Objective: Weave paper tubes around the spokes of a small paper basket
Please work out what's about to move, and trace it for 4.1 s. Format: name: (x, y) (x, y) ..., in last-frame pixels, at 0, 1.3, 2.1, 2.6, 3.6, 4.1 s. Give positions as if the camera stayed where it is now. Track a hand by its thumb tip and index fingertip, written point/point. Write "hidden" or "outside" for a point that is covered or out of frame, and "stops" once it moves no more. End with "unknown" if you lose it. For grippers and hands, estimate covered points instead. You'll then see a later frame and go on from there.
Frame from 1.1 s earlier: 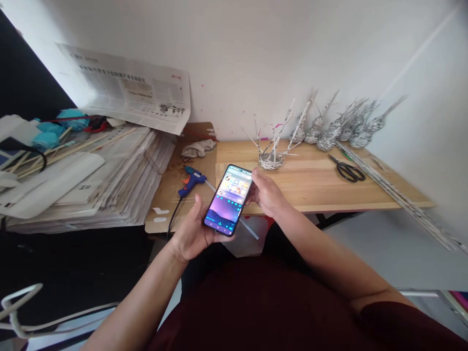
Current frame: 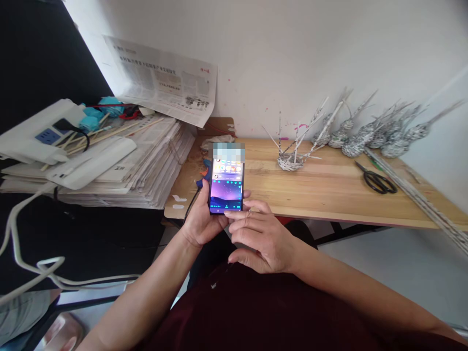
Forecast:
left hand: (206, 179)/(241, 183) (206, 178)/(240, 182) (211, 181)/(237, 182) (214, 182)/(242, 185) stops
right hand: (227, 262)/(235, 247) (229, 252)/(238, 247) (230, 233)/(234, 224) (220, 243)/(226, 230) (229, 236)/(232, 224) (227, 239)/(231, 225)

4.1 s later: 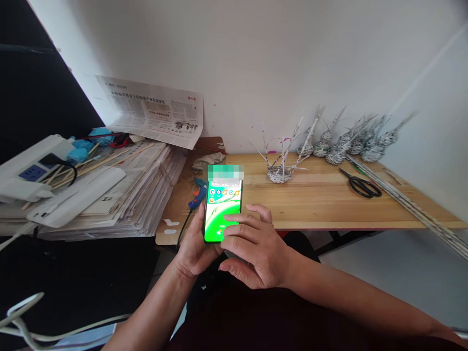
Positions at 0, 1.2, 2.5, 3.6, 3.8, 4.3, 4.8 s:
right hand: (219, 266)/(223, 249) (217, 263)/(221, 250) (225, 256)/(229, 247) stops

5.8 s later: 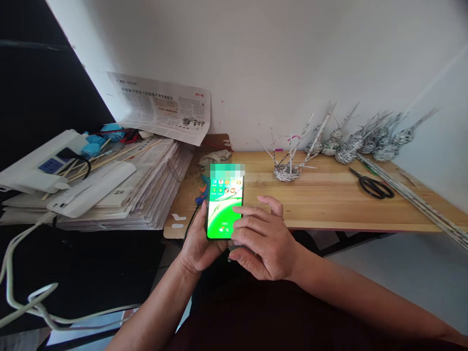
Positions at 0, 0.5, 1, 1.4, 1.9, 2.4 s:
right hand: (229, 252)/(234, 241) (213, 271)/(226, 255) (221, 252)/(224, 236) (217, 239)/(221, 222) (220, 244)/(224, 226) (247, 238)/(243, 231)

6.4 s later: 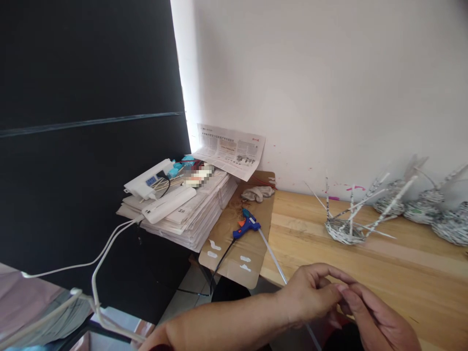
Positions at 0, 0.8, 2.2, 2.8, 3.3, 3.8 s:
small woven paper basket with spokes: (345, 230) (345, 230) (325, 222) (326, 215) (331, 211) (330, 215)
left hand: (359, 291)/(354, 283) (363, 285)/(365, 288) (325, 227)/(324, 224) (319, 214)/(317, 214) (324, 217)/(318, 217) (327, 220)/(320, 221)
right hand: (342, 293)/(332, 287) (376, 292)/(370, 301) (332, 218)/(331, 219) (373, 210)/(363, 232) (350, 217)/(348, 204) (351, 218)/(346, 211)

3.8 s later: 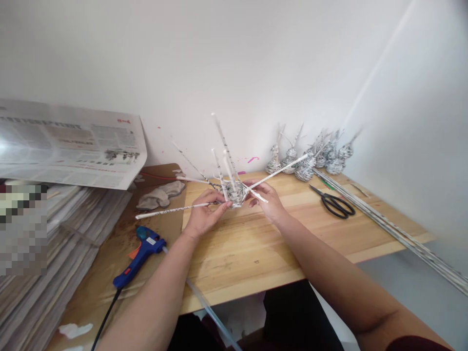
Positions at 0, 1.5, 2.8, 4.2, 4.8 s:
small woven paper basket with spokes: (234, 194) (232, 202) (235, 207) stops
left hand: (231, 202)/(227, 205) (211, 185)/(218, 188) (230, 203)/(228, 203) (221, 191)/(231, 195) (235, 206)/(232, 199)
right hand: (249, 192)/(245, 185) (246, 187)/(245, 189) (240, 190)/(244, 195) (235, 202)/(237, 203) (235, 205)/(236, 206)

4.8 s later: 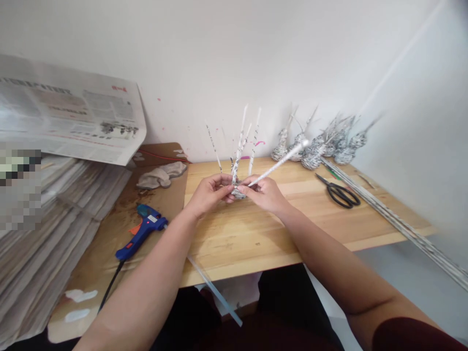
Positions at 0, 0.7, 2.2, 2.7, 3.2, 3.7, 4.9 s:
small woven paper basket with spokes: (238, 191) (234, 188) (233, 189) (232, 176) (234, 177) (231, 177) (229, 190)
left hand: (239, 188)/(236, 182) (218, 166)/(221, 171) (239, 196)/(232, 193) (232, 186)/(228, 183) (233, 188)/(232, 189) (231, 188)/(229, 190) (227, 188)/(221, 190)
right hand: (238, 188)/(239, 190) (240, 185)/(244, 189) (238, 190)/(239, 192) (244, 186)/(247, 178) (241, 189)/(238, 188) (241, 191)/(243, 180) (240, 189)/(243, 181)

